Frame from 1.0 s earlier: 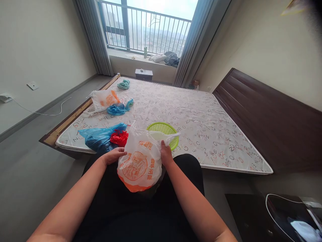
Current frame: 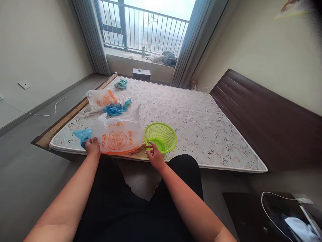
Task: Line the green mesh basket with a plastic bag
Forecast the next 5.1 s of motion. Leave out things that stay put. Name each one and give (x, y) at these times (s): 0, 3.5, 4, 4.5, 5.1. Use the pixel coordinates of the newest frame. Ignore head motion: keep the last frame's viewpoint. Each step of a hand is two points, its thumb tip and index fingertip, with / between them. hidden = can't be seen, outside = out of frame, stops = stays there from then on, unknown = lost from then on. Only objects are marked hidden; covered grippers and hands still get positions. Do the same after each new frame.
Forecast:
blue plastic bag with red drawstring: (84, 136) (41, 112) (126, 151) (131, 158) (141, 157)
left hand: (97, 137)/(97, 137) (32, 124)/(32, 109) unknown
right hand: (147, 151)/(148, 142) (141, 160)/(138, 160) (141, 148)/(141, 143) (140, 159)/(141, 160) (151, 147)/(147, 147)

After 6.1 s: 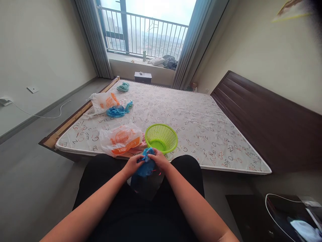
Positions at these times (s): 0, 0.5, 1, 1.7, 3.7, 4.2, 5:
blue plastic bag with red drawstring: (145, 165) (141, 165) (140, 167) (145, 168) hidden (137, 161) (151, 165)
left hand: (146, 161)/(146, 158) (139, 152)/(139, 153) (137, 152)/(137, 152) (140, 154)/(140, 151) unknown
right hand: (147, 155)/(147, 152) (148, 156)/(147, 153) (147, 157)/(147, 156) (147, 154)/(146, 154) (155, 151)/(151, 148) (163, 150)/(163, 149) (165, 152)/(164, 152)

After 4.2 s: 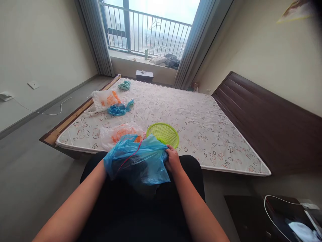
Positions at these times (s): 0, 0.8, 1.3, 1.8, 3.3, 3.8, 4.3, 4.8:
blue plastic bag with red drawstring: (138, 160) (153, 164) (150, 166) (151, 168) (98, 120) (112, 137) stops
crumpled black plastic bag: hidden (122, 134) (119, 135) (133, 128) stops
right hand: (165, 149)/(164, 148) (167, 151)/(166, 151) (161, 153)/(160, 154) (162, 155)/(158, 152) (147, 156)/(147, 156) (145, 164)/(142, 162) (144, 166)/(142, 166) (144, 167)/(141, 168)

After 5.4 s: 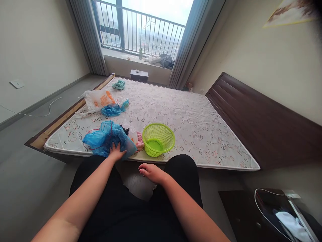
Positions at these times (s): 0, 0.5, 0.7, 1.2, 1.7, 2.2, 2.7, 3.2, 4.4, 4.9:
blue plastic bag with red drawstring: (108, 140) (109, 139) (110, 138) (110, 138) (110, 139) (112, 141) (113, 140) (113, 140) (141, 171) (141, 164)
left hand: (127, 151)/(119, 142) (125, 148)/(119, 140) (123, 146)/(119, 140) (123, 146)/(118, 140) (113, 142)/(112, 138) (109, 144)/(103, 142) (102, 139)/(99, 138) (102, 133)/(95, 135) (136, 145)/(133, 143) (150, 152)/(148, 151)
right hand: (140, 171)/(137, 171) (150, 156)/(147, 159) (168, 144)/(168, 141) (168, 144)/(170, 138) (168, 144)/(170, 139) (167, 144)/(170, 139) (167, 145)/(170, 139) (165, 146)/(172, 140) (153, 153)/(151, 151) (151, 153)/(153, 151)

